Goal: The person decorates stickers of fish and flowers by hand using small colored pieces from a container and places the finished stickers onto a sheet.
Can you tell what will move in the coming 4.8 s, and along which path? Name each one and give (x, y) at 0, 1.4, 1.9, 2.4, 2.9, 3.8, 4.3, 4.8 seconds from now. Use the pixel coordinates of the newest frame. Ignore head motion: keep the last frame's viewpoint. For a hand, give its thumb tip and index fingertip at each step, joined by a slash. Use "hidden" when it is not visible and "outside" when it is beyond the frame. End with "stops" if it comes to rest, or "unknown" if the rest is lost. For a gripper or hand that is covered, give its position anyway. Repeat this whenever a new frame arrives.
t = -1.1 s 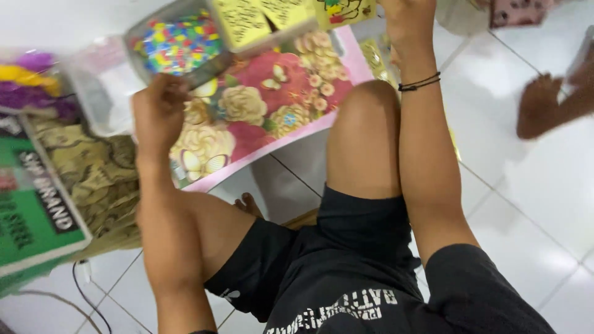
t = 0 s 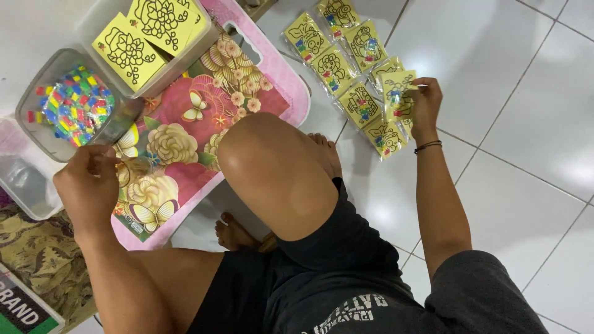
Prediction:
yellow sticker card in clear packet: (398, 93) (397, 93) (385, 106) (383, 103) (378, 107) hidden hidden hidden
left hand: (107, 154)/(105, 150) (135, 164)/(131, 160) (135, 165)/(131, 160) (135, 169)/(134, 163) (140, 165)/(135, 157) (100, 160)/(103, 159) (92, 155)/(97, 153) (104, 159)/(107, 167)
right hand: (409, 93)/(414, 83) (382, 86)/(383, 58) (381, 101)/(396, 81) (379, 108)/(390, 85) (386, 95)/(392, 77) (143, 171)/(145, 156) (205, 197)/(217, 180) (200, 194)/(209, 175)

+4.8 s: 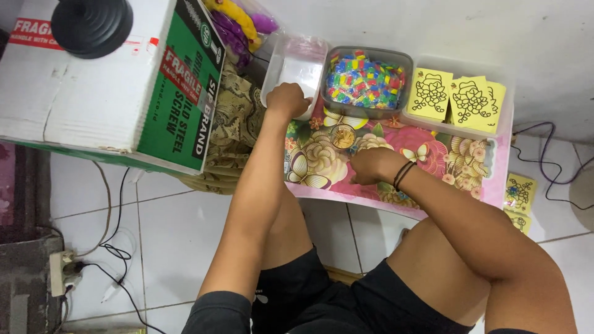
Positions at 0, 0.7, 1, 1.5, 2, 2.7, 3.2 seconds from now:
small clear plastic bag: hidden (305, 84) (348, 91) (361, 98) (367, 91) (376, 99) (373, 93)
left hand: (306, 98)/(297, 102) (299, 85)/(304, 82) (328, 111)/(334, 98) (336, 110)/(335, 85) (336, 105)/(332, 76) (342, 108)/(340, 111) (344, 106)/(340, 108)
right hand: (353, 182)/(363, 174) (357, 170)/(371, 166) (378, 135)/(378, 111) (383, 132)/(379, 121) (407, 92)/(411, 86) (430, 70)/(422, 65) (419, 83)/(405, 86)

